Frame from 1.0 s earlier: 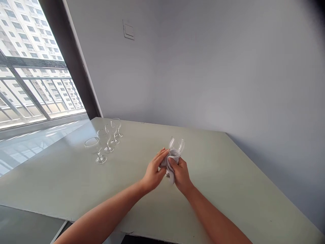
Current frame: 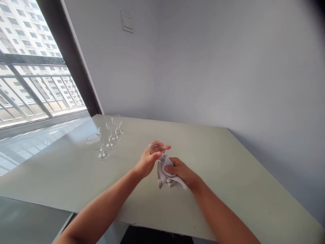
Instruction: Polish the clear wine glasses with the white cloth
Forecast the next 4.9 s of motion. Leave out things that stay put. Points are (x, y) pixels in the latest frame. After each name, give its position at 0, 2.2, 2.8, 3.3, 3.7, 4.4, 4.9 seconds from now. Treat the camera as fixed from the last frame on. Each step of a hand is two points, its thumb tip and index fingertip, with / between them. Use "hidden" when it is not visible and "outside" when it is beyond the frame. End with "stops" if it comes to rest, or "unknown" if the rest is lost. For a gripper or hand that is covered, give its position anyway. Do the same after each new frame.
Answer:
white cloth: (167, 174) (157, 169) (175, 169) (169, 171) (164, 172) (163, 186) (165, 179)
clear wine glass: (159, 154) (155, 150) (156, 148) (161, 160) (149, 145) (163, 150) (201, 133)
left hand: (162, 152)/(163, 145) (161, 148)/(162, 151) (163, 149)/(163, 149) (164, 156)/(166, 156) (158, 147)/(155, 144) (167, 155)/(166, 153) (164, 154)/(165, 153)
right hand: (164, 168)/(164, 171) (163, 167)/(154, 168) (171, 152)/(167, 154) unknown

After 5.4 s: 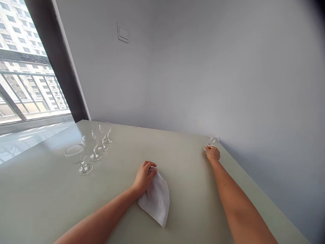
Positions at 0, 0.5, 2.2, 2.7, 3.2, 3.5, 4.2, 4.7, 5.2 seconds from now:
white cloth: (156, 198) (155, 201) (177, 183) (174, 179) (171, 175) (170, 173) (169, 194) (163, 187) (169, 190)
clear wine glass: (79, 159) (79, 159) (75, 166) (89, 161) (162, 163) (161, 165) (163, 168) (161, 170) (164, 174)
left hand: (154, 168)/(157, 167) (157, 173)/(155, 171) (89, 164)/(74, 165) (102, 161)/(97, 158) (159, 169)/(159, 161) (155, 169)/(157, 160) (156, 169)/(157, 161) (154, 169)/(158, 161) (159, 177)/(164, 167)
right hand: (207, 148)/(206, 150) (183, 162)/(181, 164) (176, 169)/(170, 168) unknown

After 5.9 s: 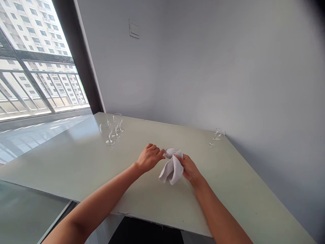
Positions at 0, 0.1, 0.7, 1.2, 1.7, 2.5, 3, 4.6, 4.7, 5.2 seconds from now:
white cloth: (172, 168) (172, 168) (173, 168) (166, 167) (165, 152) (169, 170) (172, 172) (164, 166) (161, 168) (170, 172)
clear wine glass: (169, 154) (169, 154) (169, 156) (159, 163) (162, 155) (180, 150) (167, 148) (157, 142) (159, 145) (154, 143)
left hand: (166, 158)/(165, 153) (165, 157)/(164, 155) (164, 158)/(163, 154) (155, 159)/(154, 167) (160, 157)/(156, 160) (174, 159)/(175, 151) (165, 152)/(170, 149) (163, 144)/(159, 141) (165, 146)/(161, 143) (163, 147)/(159, 146)
right hand: (175, 155)/(172, 157) (175, 159)/(172, 160) (173, 158)/(170, 158) (170, 168)/(167, 168) (167, 164)/(164, 151) (174, 154)/(168, 153) (166, 159)/(161, 163) (168, 166)/(163, 160) (168, 167)/(160, 163) (173, 154)/(167, 156)

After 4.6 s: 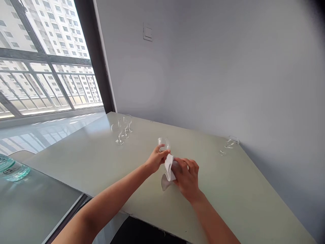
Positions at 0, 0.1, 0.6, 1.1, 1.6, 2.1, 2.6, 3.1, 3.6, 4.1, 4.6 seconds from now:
white cloth: (169, 171) (167, 173) (175, 179) (168, 185) (162, 191) (162, 191) (162, 191) (162, 191) (161, 194) (170, 159) (172, 163)
clear wine glass: (165, 149) (166, 152) (161, 152) (158, 149) (171, 145) (216, 144) stops
clear wine glass: (117, 134) (117, 134) (117, 134) (117, 134) (117, 134) (117, 134) (117, 134) (117, 134) (118, 133) (153, 140) (166, 152)
left hand: (170, 149)/(166, 145) (172, 152)/(168, 148) (170, 154)/(166, 152) (168, 152)/(162, 148) (174, 155)/(171, 148) (158, 158)/(160, 152) (159, 158)/(161, 153) (134, 143)/(130, 140) (124, 136)/(118, 135) (155, 144)/(155, 143) (162, 155)/(162, 155)
right hand: (174, 172)/(169, 165) (174, 173)/(166, 168) (179, 161)/(173, 162) unknown

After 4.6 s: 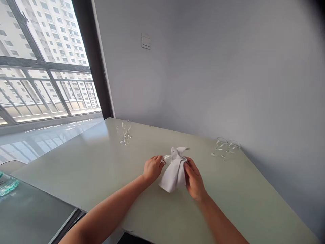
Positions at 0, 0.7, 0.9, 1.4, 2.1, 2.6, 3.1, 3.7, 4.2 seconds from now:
white cloth: (174, 171) (177, 176) (172, 176) (171, 175) (174, 176) (177, 179) (177, 189) (174, 165) (176, 164)
clear wine glass: (167, 159) (168, 159) (167, 158) (170, 164) (171, 167) (173, 168) (168, 176) (168, 168) (173, 161)
left hand: (163, 162)/(162, 162) (159, 158)/(160, 156) (158, 157)/(160, 156) (164, 165)/(169, 160) (170, 172)/(169, 166) (171, 172)/(170, 169) (168, 176)/(166, 183) (165, 171)/(160, 175) (170, 165)/(170, 165)
right hand: (186, 163)/(183, 159) (183, 167)/(182, 173) (180, 169)/(176, 171) (176, 171)/(176, 180) (177, 171)/(176, 174) (180, 174)/(177, 176) (182, 186)/(183, 191) (170, 176)/(165, 167) (185, 160)/(176, 160)

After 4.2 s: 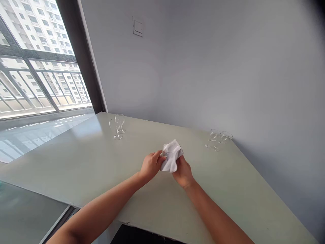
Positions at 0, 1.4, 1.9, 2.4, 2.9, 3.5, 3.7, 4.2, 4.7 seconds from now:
white cloth: (171, 156) (174, 164) (162, 171) (171, 170) (161, 176) (161, 200) stops
clear wine glass: (168, 153) (154, 150) (158, 154) (153, 152) (150, 147) (161, 150) (187, 142) (200, 137) (203, 138)
left hand: (165, 158)/(165, 157) (159, 149)/(154, 145) (161, 153)/(162, 154) (165, 157)/(161, 153) (159, 150)/(157, 149) (165, 157)/(162, 153) (166, 160)/(163, 155) (165, 162)/(164, 155) (158, 156)/(157, 150)
right hand: (180, 152)/(171, 153) (171, 163)/(170, 162) (161, 171)/(158, 170) (170, 158)/(167, 155) (160, 167)/(158, 172) (162, 157)/(162, 158) (181, 147)/(181, 149) (196, 141)/(197, 142) (198, 144)/(200, 143)

